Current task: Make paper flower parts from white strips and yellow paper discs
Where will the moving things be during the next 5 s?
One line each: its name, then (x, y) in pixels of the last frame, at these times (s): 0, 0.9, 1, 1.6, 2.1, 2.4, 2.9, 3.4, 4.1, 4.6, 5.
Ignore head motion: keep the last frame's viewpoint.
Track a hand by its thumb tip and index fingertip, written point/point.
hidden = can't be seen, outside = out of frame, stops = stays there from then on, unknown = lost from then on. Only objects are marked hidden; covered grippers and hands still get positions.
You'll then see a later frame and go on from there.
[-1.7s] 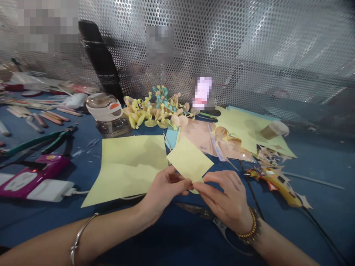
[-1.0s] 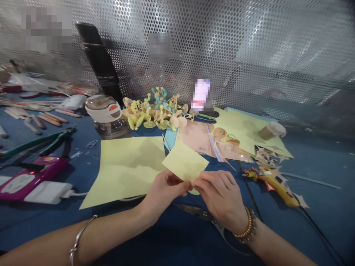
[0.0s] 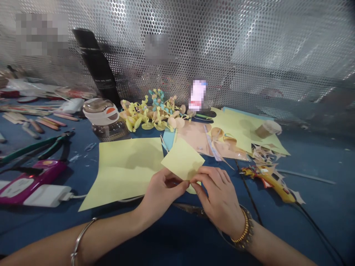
left hand: (190, 182)/(186, 180) (191, 178)/(187, 181) (191, 179)/(188, 182) (194, 182)/(193, 178) (196, 177)/(197, 177) (193, 177)/(191, 178) (194, 180)/(192, 179) (193, 180)/(192, 180) (195, 180)/(195, 183) (195, 180)/(193, 177) (194, 180)/(191, 179)
right hand: (194, 182)/(192, 182) (198, 182)/(192, 182) (199, 182)/(192, 183) (195, 181)/(195, 183) (200, 177)/(200, 177) (200, 177)/(199, 178) (198, 182)/(195, 182) stops

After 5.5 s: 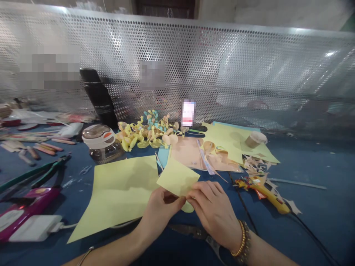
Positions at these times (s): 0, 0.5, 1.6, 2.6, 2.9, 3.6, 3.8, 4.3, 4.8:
left hand: (189, 196)/(189, 195) (187, 192)/(187, 197) (186, 195)/(187, 192) (186, 194)/(186, 189) (186, 195)/(186, 188) (185, 193)/(186, 193) (186, 193)/(186, 192) (185, 192)/(187, 190) (186, 192)/(188, 190)
right hand: (190, 198)/(188, 200) (190, 190)/(191, 194) (188, 192)/(192, 201) (186, 193)/(186, 195) (187, 192)/(188, 197) (187, 190)/(188, 198) (187, 191)/(187, 198) (187, 190)/(187, 196) (188, 189)/(186, 194)

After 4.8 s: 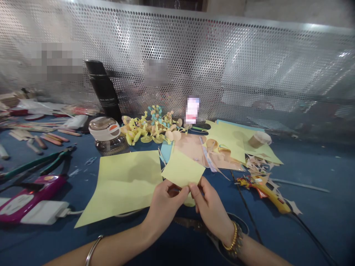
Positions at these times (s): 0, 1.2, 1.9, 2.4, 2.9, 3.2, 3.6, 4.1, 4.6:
small yellow paper piece: (183, 169) (185, 170) (184, 169) (194, 160) (191, 160) (192, 161) (194, 162) stops
left hand: (189, 186)/(191, 184) (193, 188)/(193, 184) (191, 186)/(191, 183) (201, 176)/(201, 172) (194, 175)/(193, 170) (195, 175)/(193, 172) (197, 174)/(195, 171) (198, 177)/(196, 171) (201, 177)/(201, 175)
right hand: (191, 183)/(189, 188) (192, 182)/(189, 184) (192, 182)/(195, 193) (200, 172)/(204, 183) (198, 176)/(196, 178) (198, 174)/(200, 181) (200, 173)/(204, 182) (198, 175)/(196, 176) (199, 174)/(200, 181)

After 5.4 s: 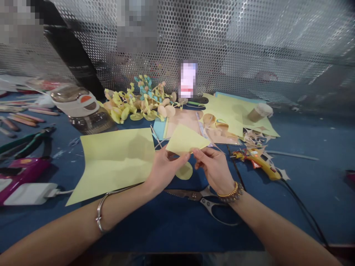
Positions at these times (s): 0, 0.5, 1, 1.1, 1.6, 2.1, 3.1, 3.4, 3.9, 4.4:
small yellow paper piece: (186, 141) (187, 143) (186, 143) (186, 143) (188, 145) (187, 145) (187, 147) (188, 149) stops
left hand: (190, 153)/(188, 147) (194, 155)/(192, 154) (191, 154)/(191, 159) (191, 154)/(191, 160) (193, 155)/(192, 156) (190, 154)/(190, 158) (191, 155)/(189, 157) (192, 155)/(190, 161) (190, 154)/(186, 163) (192, 157)/(189, 161)

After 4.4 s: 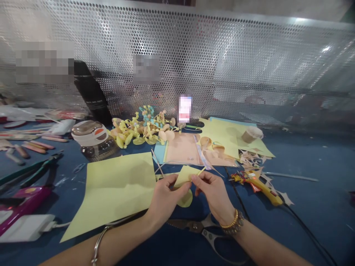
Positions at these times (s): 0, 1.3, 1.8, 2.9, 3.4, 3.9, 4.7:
small yellow paper piece: (187, 176) (190, 175) (191, 176) (194, 179) (195, 180) (196, 183) (196, 184)
left hand: (191, 182)/(189, 186) (191, 182)/(188, 192) (192, 180)/(190, 194) (195, 186)/(197, 194) (195, 186)/(199, 193) (194, 187)/(199, 190) (197, 188)/(201, 193)

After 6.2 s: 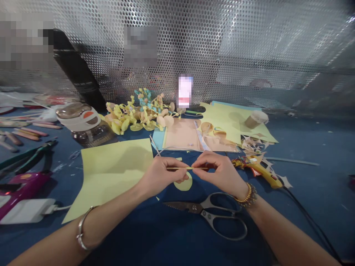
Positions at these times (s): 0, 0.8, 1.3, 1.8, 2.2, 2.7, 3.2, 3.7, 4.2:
small yellow paper piece: (189, 168) (187, 161) (173, 159) (175, 161) (172, 160) (179, 166) (175, 162) (182, 174) (183, 175)
yellow hot glue gun: (263, 170) (263, 170) (258, 168) (258, 157) (224, 151) (209, 159) (212, 146) (203, 159) (203, 161)
paper scrap with circular cutouts: (255, 146) (255, 146) (255, 146) (255, 146) (260, 163) (265, 168) (266, 150) (265, 164) (263, 166)
left hand: (188, 171)/(190, 171) (186, 160)/(185, 164) (174, 158)/(173, 161) (175, 159)/(175, 161) (174, 160)/(174, 162) (181, 166)/(180, 168) (179, 164)/(177, 168) (184, 172)/(181, 176) (184, 174)/(183, 177)
right hand: (194, 169)/(192, 170) (192, 167)/(189, 168) (260, 173)/(263, 173) (258, 167)/(254, 163) (216, 166)/(215, 172) (193, 176)/(194, 174) (208, 165)/(211, 174) (183, 176)/(187, 169) (186, 174)/(189, 174)

